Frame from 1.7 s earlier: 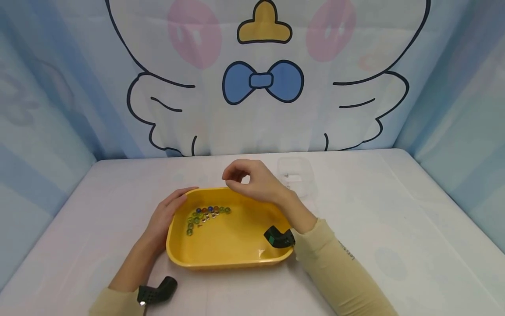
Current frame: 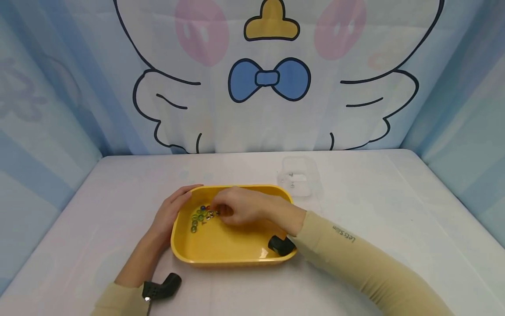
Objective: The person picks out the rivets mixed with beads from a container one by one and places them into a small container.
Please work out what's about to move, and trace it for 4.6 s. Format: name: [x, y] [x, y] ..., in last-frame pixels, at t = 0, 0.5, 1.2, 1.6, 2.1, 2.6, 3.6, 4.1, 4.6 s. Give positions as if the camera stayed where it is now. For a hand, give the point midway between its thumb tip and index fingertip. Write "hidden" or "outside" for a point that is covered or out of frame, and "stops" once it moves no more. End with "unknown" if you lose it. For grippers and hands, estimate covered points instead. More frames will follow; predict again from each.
small metal rivet: hidden hidden [221, 224] [221, 222] [223, 212] [226, 201] [247, 170] [283, 151] [297, 155]
right hand: [219, 215] [222, 219] [225, 226] [224, 223] [226, 211] [230, 201] [250, 170] [286, 152] [299, 154]

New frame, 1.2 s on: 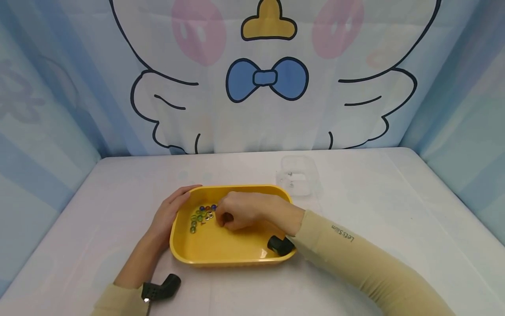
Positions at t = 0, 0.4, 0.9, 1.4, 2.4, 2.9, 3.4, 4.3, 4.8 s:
small metal rivet: [220, 224] [220, 222] [222, 212] [225, 201] [246, 170] [282, 150] [295, 154] hidden hidden
right hand: [224, 226] [223, 223] [225, 211] [229, 202] [248, 170] [284, 151] [297, 154] [290, 150] [279, 152]

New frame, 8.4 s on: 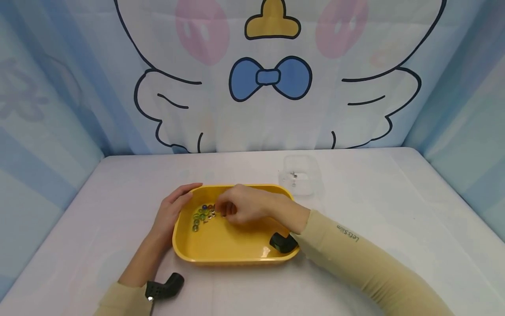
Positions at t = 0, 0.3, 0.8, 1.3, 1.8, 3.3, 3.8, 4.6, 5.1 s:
small metal rivet: hidden hidden hidden [221, 224] [222, 216] [230, 193] [232, 186] [272, 158] [287, 154]
right hand: [225, 215] [225, 216] [224, 224] [224, 225] [223, 217] [230, 194] [233, 187] [273, 159] [288, 154]

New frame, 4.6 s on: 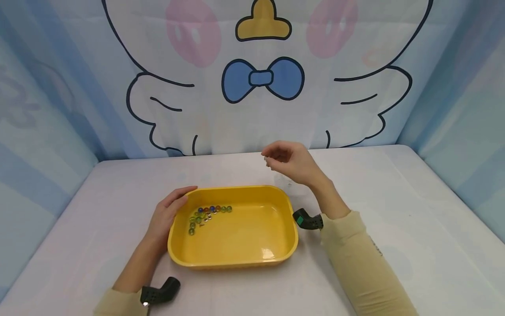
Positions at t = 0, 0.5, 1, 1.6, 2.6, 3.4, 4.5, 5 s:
small metal rivet: [266, 159] [281, 155] [292, 157] hidden hidden hidden hidden hidden
right hand: [267, 160] [282, 155] [293, 157] [294, 155] [266, 158] [232, 176] [219, 195] [217, 207]

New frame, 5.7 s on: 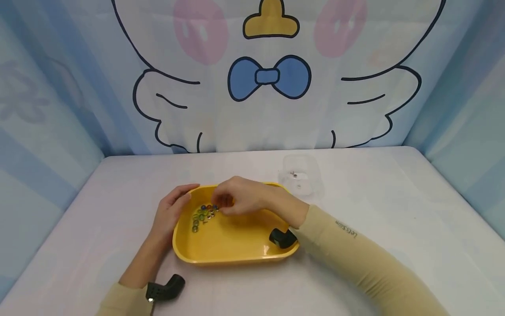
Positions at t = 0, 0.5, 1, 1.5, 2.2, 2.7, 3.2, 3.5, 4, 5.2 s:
small metal rivet: hidden hidden hidden [221, 224] [222, 205] [231, 188] [233, 183] [241, 175] [260, 163] [297, 157]
right hand: [220, 208] [219, 212] [222, 220] [225, 225] [226, 204] [233, 190] [236, 183] [244, 176] [263, 165] [299, 159]

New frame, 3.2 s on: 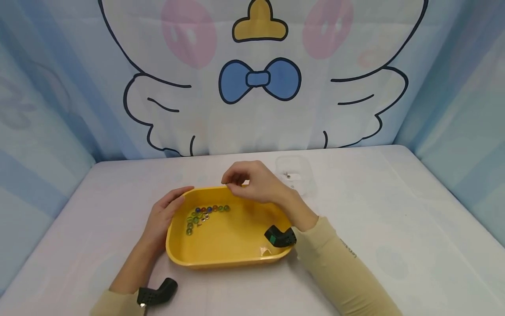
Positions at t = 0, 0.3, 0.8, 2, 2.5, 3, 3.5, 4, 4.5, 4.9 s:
small metal rivet: [226, 185] [234, 177] [252, 165] [290, 158] hidden hidden hidden hidden hidden hidden
right hand: [229, 185] [236, 178] [255, 167] [291, 160] [292, 158] [284, 157] [269, 159] [265, 157] [248, 165] [235, 172]

